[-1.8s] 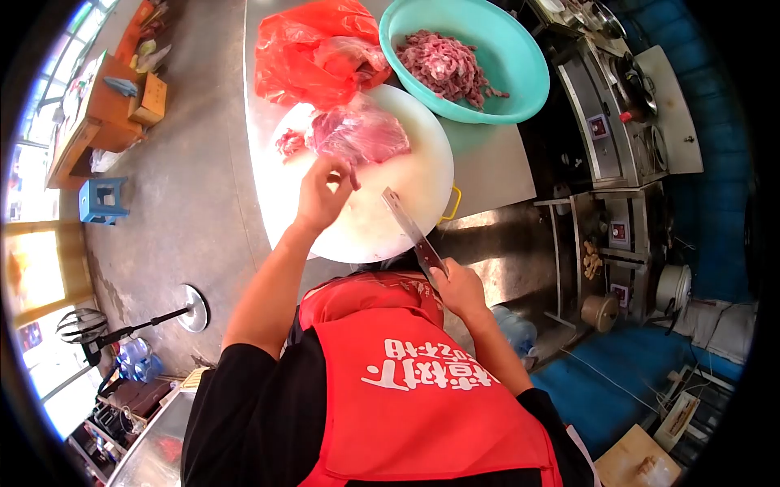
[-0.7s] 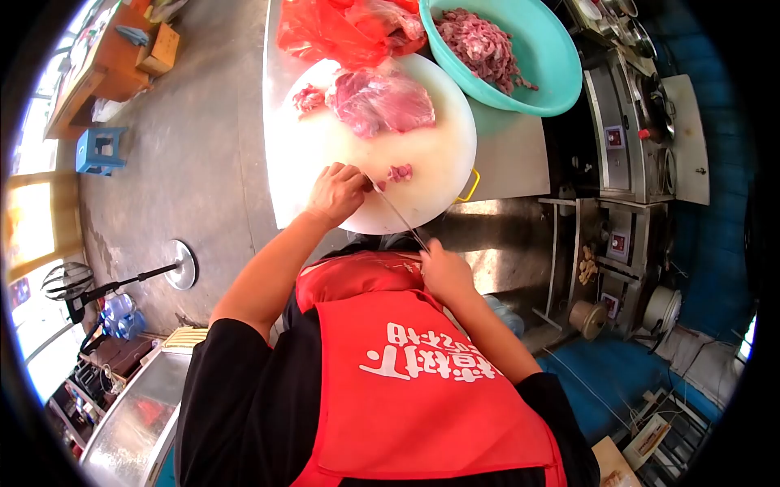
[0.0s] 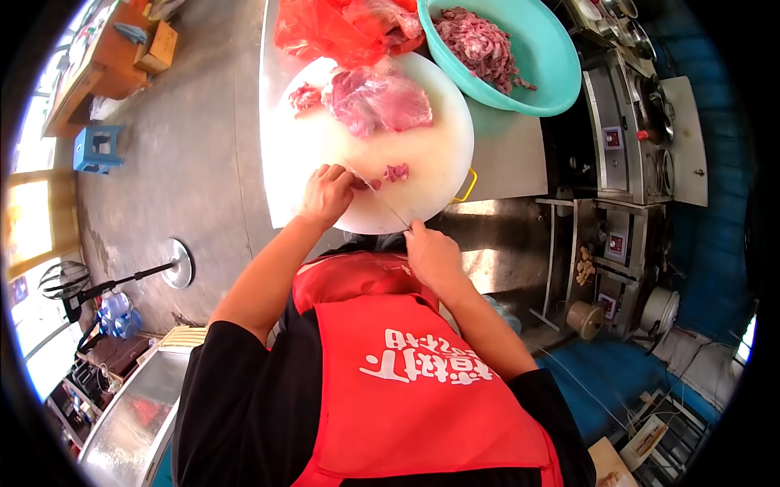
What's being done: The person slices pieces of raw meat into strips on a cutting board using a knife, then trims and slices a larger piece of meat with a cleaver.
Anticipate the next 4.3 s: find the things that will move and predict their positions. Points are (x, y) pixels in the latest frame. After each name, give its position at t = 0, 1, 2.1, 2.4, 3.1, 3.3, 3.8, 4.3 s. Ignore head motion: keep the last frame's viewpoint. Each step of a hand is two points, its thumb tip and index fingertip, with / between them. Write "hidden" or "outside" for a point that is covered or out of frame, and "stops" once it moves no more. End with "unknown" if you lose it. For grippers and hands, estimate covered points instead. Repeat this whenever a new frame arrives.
steel cleaver: (383, 201) (393, 209) (467, 168) (576, 144) (522, 199) (519, 206) (511, 185) (517, 153)
large slab of raw meat: (379, 100) (379, 100) (379, 100) (379, 100) (366, 91) (368, 85) (313, 105) (382, 133)
handful of diced meat: (396, 173) (396, 173) (462, 139) (509, 21) hidden hidden hidden hidden
left hand: (346, 186)/(356, 186) (338, 184)/(344, 181) (452, 143)/(463, 123) (512, 33)/(516, 16) (390, 101)/(391, 85) (380, 97)/(384, 92) (291, 95)/(301, 84) (402, 180)/(408, 156)
right hand: (406, 235)/(417, 235) (427, 245)/(436, 245) (464, 220)/(462, 226) (550, 191)/(543, 200) (502, 251)/(497, 265) (495, 261)/(492, 274) (492, 239)/(486, 248) (514, 210)/(511, 219)

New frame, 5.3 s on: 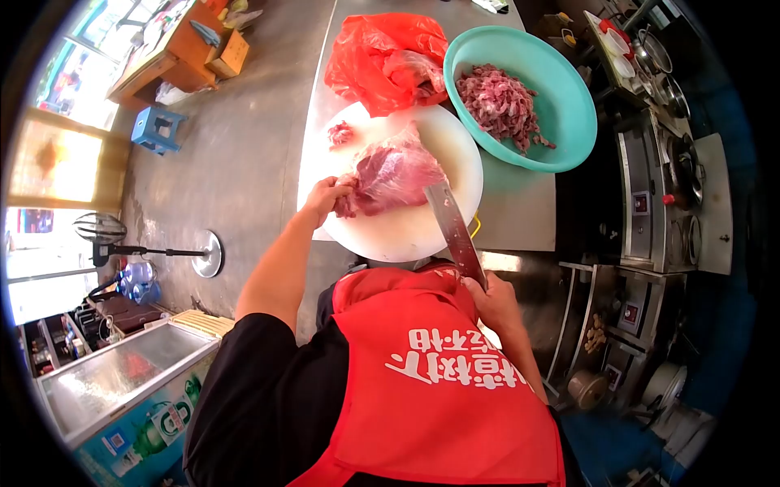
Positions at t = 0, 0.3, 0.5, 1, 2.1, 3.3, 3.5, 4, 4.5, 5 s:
steel cleaver: (455, 234) (392, 215) (368, 208) (354, 185) (416, 231) (437, 218) (411, 222) (407, 222) (432, 227) (404, 227)
trimmed chunk of raw meat: hidden (343, 196) (344, 199) (343, 197) (269, 204) (390, 220) (388, 220) (386, 218) (390, 223) (383, 223)
left hand: (349, 189)/(350, 187) (346, 192)/(344, 192) (345, 193)/(344, 194) (343, 197)/(342, 200) (275, 209)/(274, 201) (386, 234)/(391, 221) (380, 235)/(385, 224) (394, 234)/(395, 219) (386, 237)/(392, 223) (386, 237)/(388, 224)
right hand: (468, 279)/(473, 279) (406, 260)/(415, 261) (374, 250)/(384, 258) (359, 224)/(370, 227) (442, 261)/(451, 261) (468, 249)/(474, 245) (447, 244)/(450, 239) (442, 238)/(448, 236) (473, 246)/(477, 241) (442, 239)/(448, 235)

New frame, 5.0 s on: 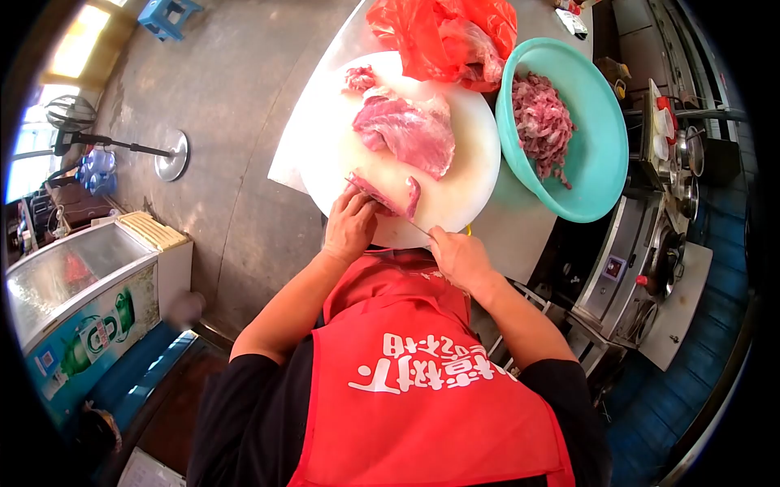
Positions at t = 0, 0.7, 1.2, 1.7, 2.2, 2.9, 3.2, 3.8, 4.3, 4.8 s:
steel cleaver: (395, 212) (367, 191) (426, 225) (376, 214) (347, 188) (423, 239) (448, 210) (440, 223) (407, 227) (437, 244)
trimmed chunk of raw meat: (372, 198) (371, 201) (362, 207) (362, 208) (360, 209) (318, 196) (363, 215) (399, 217) (397, 216) (391, 215)
left hand: (370, 215)/(377, 202) (371, 219)/(378, 209) (352, 225)/(359, 216) (354, 220)/(355, 206) (355, 220)/(362, 209) (306, 203)/(302, 201) (356, 222)/(354, 217) (392, 223)/(404, 220) (389, 224)/(398, 219) (381, 220)/(389, 217)
right hand: (431, 242)/(438, 239) (403, 229)/(409, 224) (457, 260)/(462, 257) (408, 254)/(415, 251) (378, 224)/(386, 219) (461, 271)/(469, 269) (469, 250)/(476, 251) (460, 269)/(464, 270) (437, 268)/(443, 267) (461, 292)/(468, 290)

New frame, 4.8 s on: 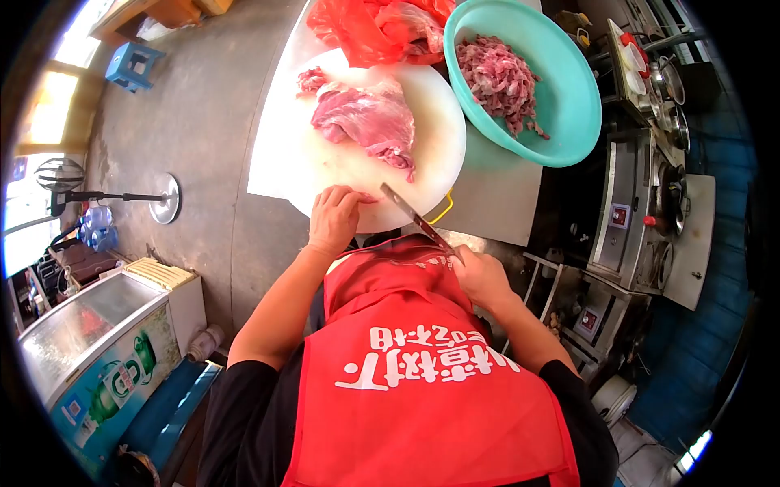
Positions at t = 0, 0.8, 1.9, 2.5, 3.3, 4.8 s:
steel cleaver: (417, 218) (419, 233) (368, 208) (373, 204) (423, 220) (409, 218)
trimmed chunk of raw meat: (363, 198) (359, 195) (344, 194) (340, 191) (357, 193) hidden
left hand: (355, 206)/(362, 200) (349, 205)/(356, 195) (335, 201)/(344, 193) (330, 202)/(334, 191) (350, 198)/(354, 194) (325, 142)/(317, 138)
right hand: (452, 261)/(460, 259) (457, 268)/(464, 264) (405, 242)/(412, 239) (415, 242)/(423, 238) (466, 250)/(473, 252) (424, 265)/(431, 269)

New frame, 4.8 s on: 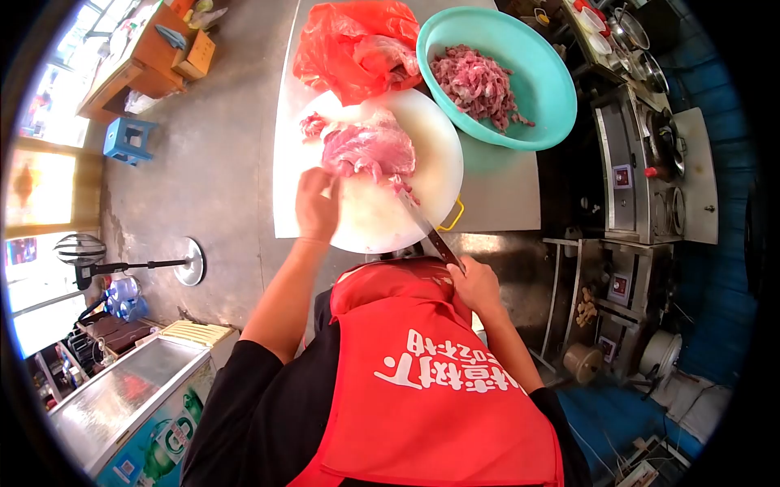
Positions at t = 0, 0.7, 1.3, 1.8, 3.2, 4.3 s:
steel cleaver: (428, 228) (410, 230) (374, 215) (380, 227) (389, 232) (393, 232)
curled strip of raw meat: (338, 174) (364, 210) (369, 210) (361, 211) (350, 205) (338, 222)
left hand: (340, 177)/(333, 176) (343, 210)/(349, 207) (359, 216)/(365, 211) (345, 217)/(351, 209) (333, 212)/(339, 206) (338, 227)/(338, 219)
right hand: (451, 266)/(458, 269) (433, 268)/(440, 270) (403, 252)/(412, 250) (409, 258)/(418, 259) (423, 262)/(430, 259) (419, 268)/(425, 268)

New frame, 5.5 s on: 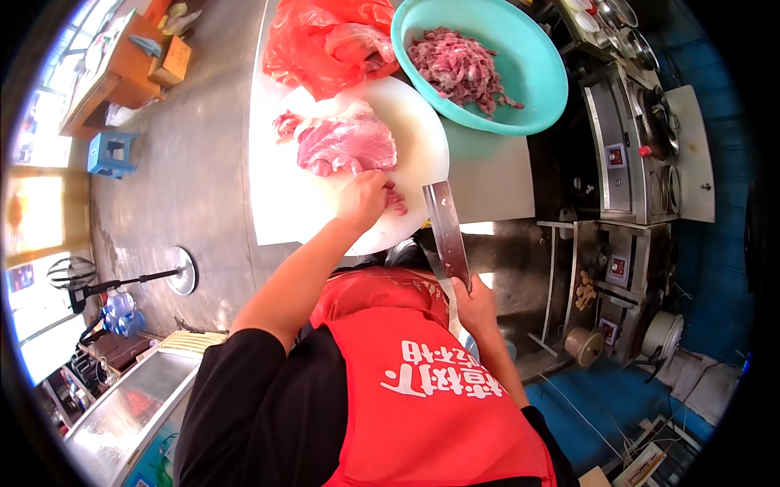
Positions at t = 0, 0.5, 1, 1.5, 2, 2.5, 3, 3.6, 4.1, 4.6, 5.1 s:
steel cleaver: (447, 233) (384, 236) (401, 219) (366, 225) (412, 247) (406, 240) (352, 219) (339, 236) (375, 239) (402, 224) (339, 215)
thin strip of raw meat: (380, 181) (332, 184) (349, 216) (355, 222) (351, 218) (329, 223) (330, 223) (320, 229) (294, 233) (338, 208) (339, 207)
left hand: (383, 192)/(388, 186) (333, 183)/(339, 186) (333, 220)/(337, 213) (349, 226)/(356, 219) (342, 218)/(344, 212) (306, 226)/(307, 223) (311, 243)/(316, 241) (306, 244)/(309, 240) (291, 237)/(291, 233) (330, 222)/(336, 214) (325, 219)/(330, 210)
right hand: (455, 278)/(458, 280) (413, 275)/(423, 275) (425, 261)/(435, 265) (396, 262)/(406, 260) (445, 280)/(454, 278) (438, 275)/(447, 275) (390, 256)/(398, 252) (373, 256)/(384, 255) (408, 260)/(419, 259) (426, 264)/(433, 266) (381, 240)/(391, 237)

